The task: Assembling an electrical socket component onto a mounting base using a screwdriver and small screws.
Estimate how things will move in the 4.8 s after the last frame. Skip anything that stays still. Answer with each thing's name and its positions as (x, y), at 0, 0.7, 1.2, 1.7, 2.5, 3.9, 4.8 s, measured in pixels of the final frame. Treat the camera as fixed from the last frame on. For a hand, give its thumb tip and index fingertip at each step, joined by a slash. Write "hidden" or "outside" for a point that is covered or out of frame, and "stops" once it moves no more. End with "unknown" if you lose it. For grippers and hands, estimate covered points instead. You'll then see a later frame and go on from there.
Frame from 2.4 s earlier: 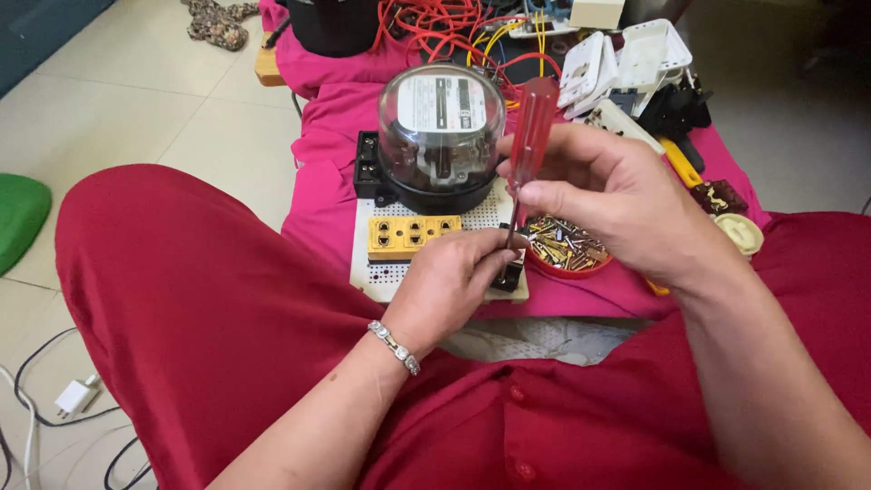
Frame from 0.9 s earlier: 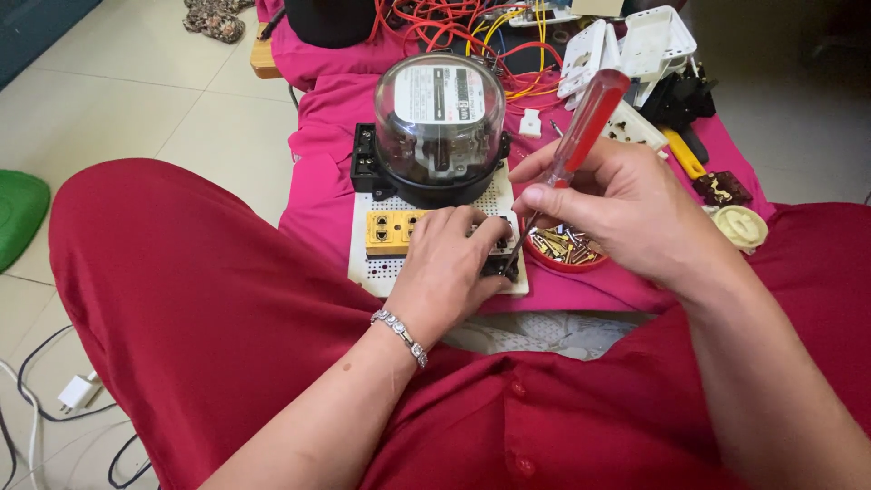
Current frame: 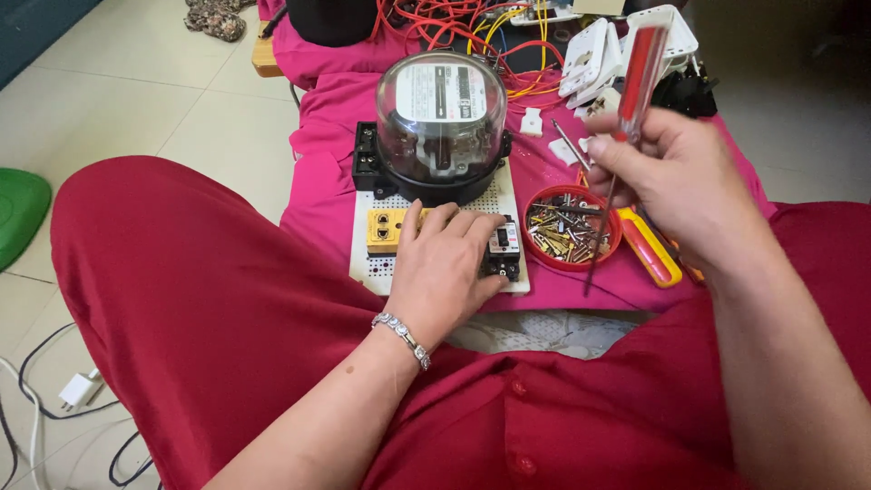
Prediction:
red-handled screwdriver: (622, 147) (606, 176) (593, 175) stops
left hand: (495, 278)/(497, 217) (501, 286)/(488, 217) (497, 284)/(491, 204) (499, 293)/(487, 208) (499, 298)/(489, 213) stops
right hand: (604, 146)/(588, 128) (619, 191)/(614, 170) (579, 188)/(574, 182) (540, 238)/(521, 229) (530, 237)/(517, 234) (592, 227)/(574, 229) (595, 262)/(573, 264)

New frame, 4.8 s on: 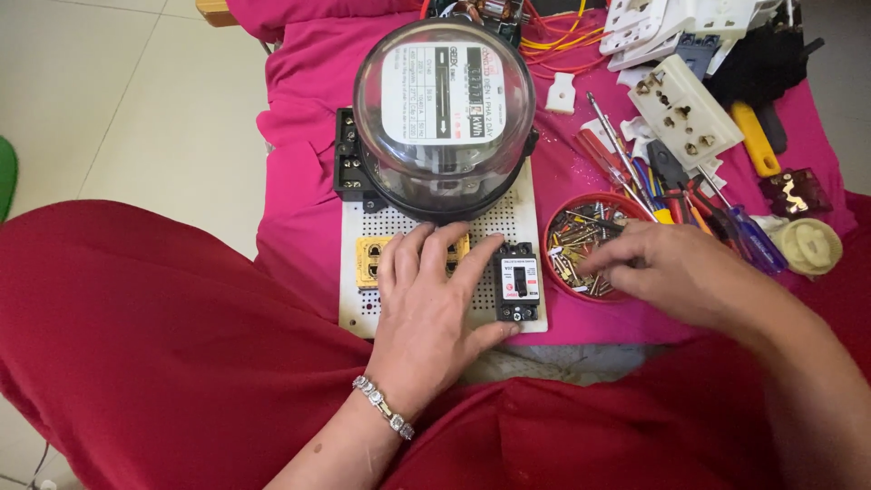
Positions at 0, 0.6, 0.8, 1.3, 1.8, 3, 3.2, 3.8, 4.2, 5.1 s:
right hand: (617, 279)/(590, 273) (624, 257)/(591, 250) (619, 259)/(591, 255) (640, 260)/(617, 261) (652, 260)/(634, 260) (664, 254)/(641, 260) (671, 242)/(645, 241) (634, 230)/(621, 228) (638, 230)/(634, 229) (629, 218)/(612, 214)

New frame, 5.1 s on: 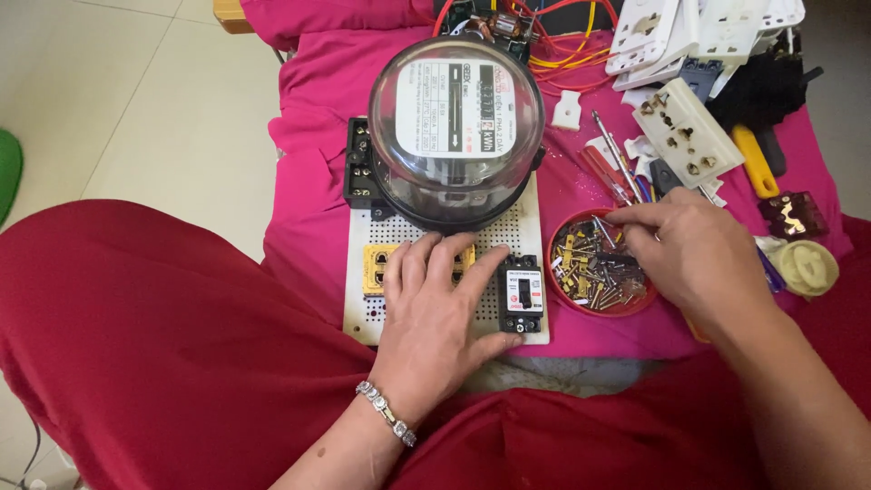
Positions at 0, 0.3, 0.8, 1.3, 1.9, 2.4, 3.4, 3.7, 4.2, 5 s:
long silver screw: (604, 231) (604, 231) (604, 231) (601, 230) (617, 214) (606, 194) (637, 193) (646, 192) (588, 218) (527, 255)
right hand: (633, 229)/(617, 225) (617, 235)/(622, 232) (614, 236)/(621, 241) (615, 236)/(622, 236) (633, 227)/(629, 218) (644, 222)/(613, 186) (641, 204)/(626, 187) (641, 204)/(621, 188) (592, 238)/(577, 225) (547, 260)/(534, 257)

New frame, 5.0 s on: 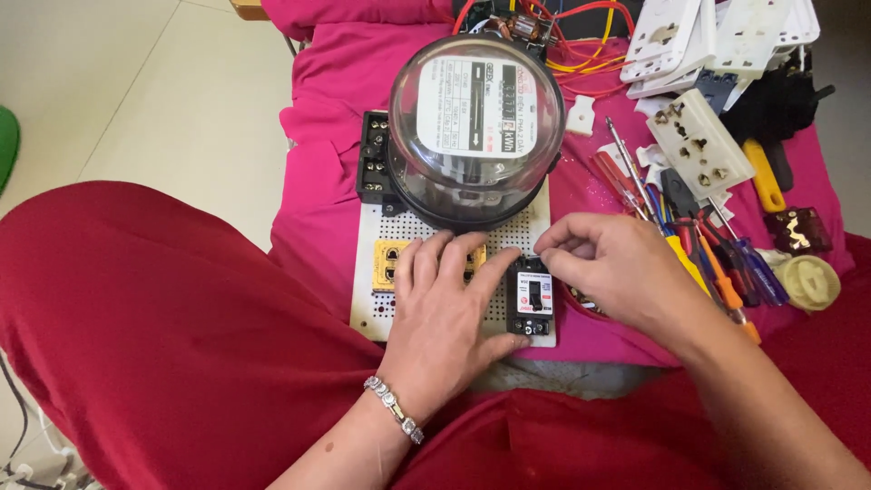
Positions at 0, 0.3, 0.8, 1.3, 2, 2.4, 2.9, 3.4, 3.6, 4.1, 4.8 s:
red-handled screwdriver: (644, 214) (644, 214) (644, 214) (644, 214) (644, 214) (644, 214) (644, 214) (644, 214) (659, 232) (755, 152) (682, 168)
left hand: (514, 343)/(510, 248) (512, 343)/(511, 249) (515, 342)/(509, 248) (516, 343)/(514, 246) (516, 342)/(512, 248) (516, 341)/(512, 245) (518, 339)/(531, 254) (518, 342)/(528, 261) (520, 343)/(530, 264) (521, 343)/(516, 252) (522, 344)/(514, 254)
right hand: (556, 263)/(543, 260) (552, 264)/(542, 260) (539, 265)/(538, 257) (557, 254)/(554, 250) (554, 261)/(541, 258) (555, 262)/(542, 255) (676, 233)/(675, 231) (677, 282)/(698, 274) (687, 288)/(692, 282) (686, 214)/(691, 194) (584, 228)/(590, 207)

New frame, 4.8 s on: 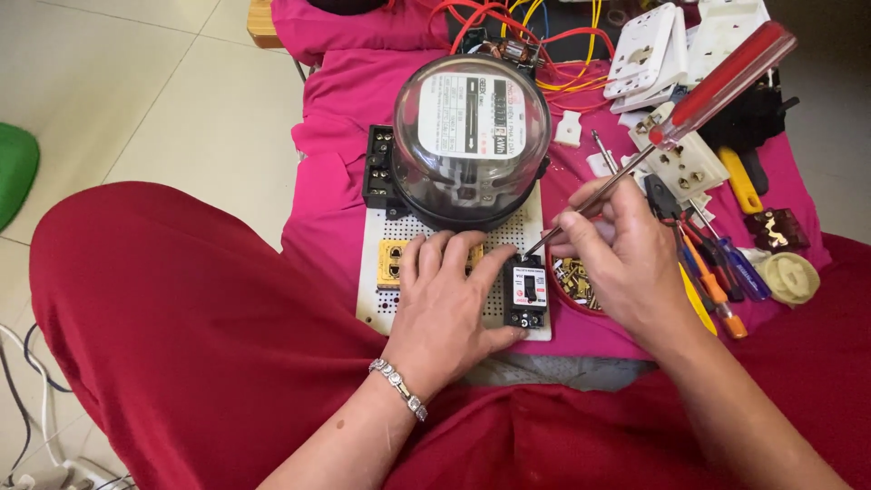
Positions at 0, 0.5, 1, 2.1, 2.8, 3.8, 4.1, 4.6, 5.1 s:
red-handled screwdriver: (645, 151) (609, 170) (613, 165) (603, 152) (597, 149) (658, 142) (660, 148) (644, 146) (683, 162)
left hand: (516, 333)/(507, 247) (515, 333)/(505, 248) (516, 333)/(505, 247) (533, 248)/(530, 243) (536, 244)/(526, 248) (544, 270)/(528, 224) (546, 268)/(530, 224) (548, 265)/(524, 231) (489, 251)/(498, 227)
right hand: (570, 222)/(575, 202) (553, 238)/(555, 223) (545, 234)/(558, 227) (564, 209)/(552, 195) (560, 212)/(556, 201) (592, 197)/(597, 189) (595, 204)/(600, 196) (581, 203)/(586, 195) (628, 205)/(629, 201)

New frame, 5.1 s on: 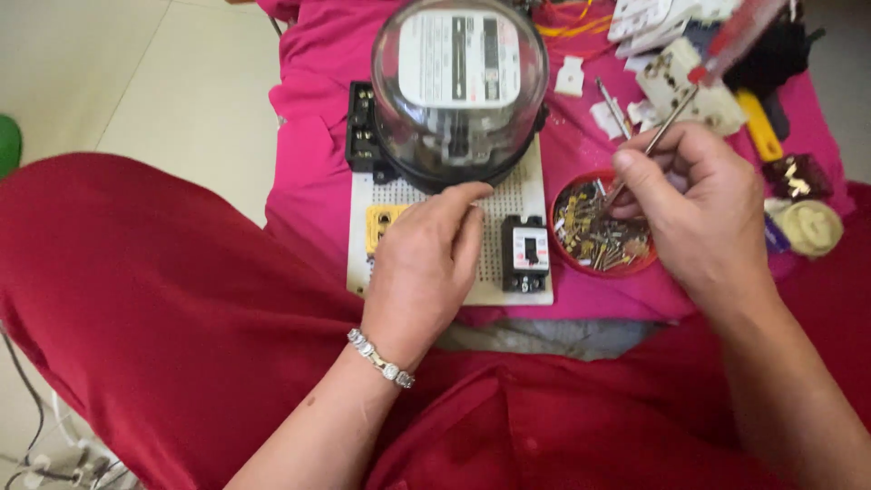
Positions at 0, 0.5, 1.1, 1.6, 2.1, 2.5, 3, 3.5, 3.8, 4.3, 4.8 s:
red-handled screwdriver: (687, 98) (645, 149) (721, 147) (719, 145) (738, 148) (731, 150) (749, 147) (712, 114) (671, 105) (667, 96) (621, 92)
left hand: (474, 219)/(482, 192) (491, 293)/(496, 266) (509, 311)/(488, 300) (505, 309)/(487, 304) (504, 308)/(484, 305) (503, 307)/(485, 304) (529, 285)/(496, 275) (544, 287)/(511, 198) (551, 291)/(508, 205) (544, 290)/(503, 207) (542, 287)/(504, 211)
right hand: (626, 160)/(628, 155) (641, 163)/(616, 193) (664, 166)/(649, 171) (659, 161)/(647, 164) (676, 160)/(675, 161) (658, 166)/(653, 163) (675, 160)/(670, 156) (633, 157)/(658, 115) (596, 153)/(616, 115) (600, 146)/(616, 109) (571, 151)/(566, 100)

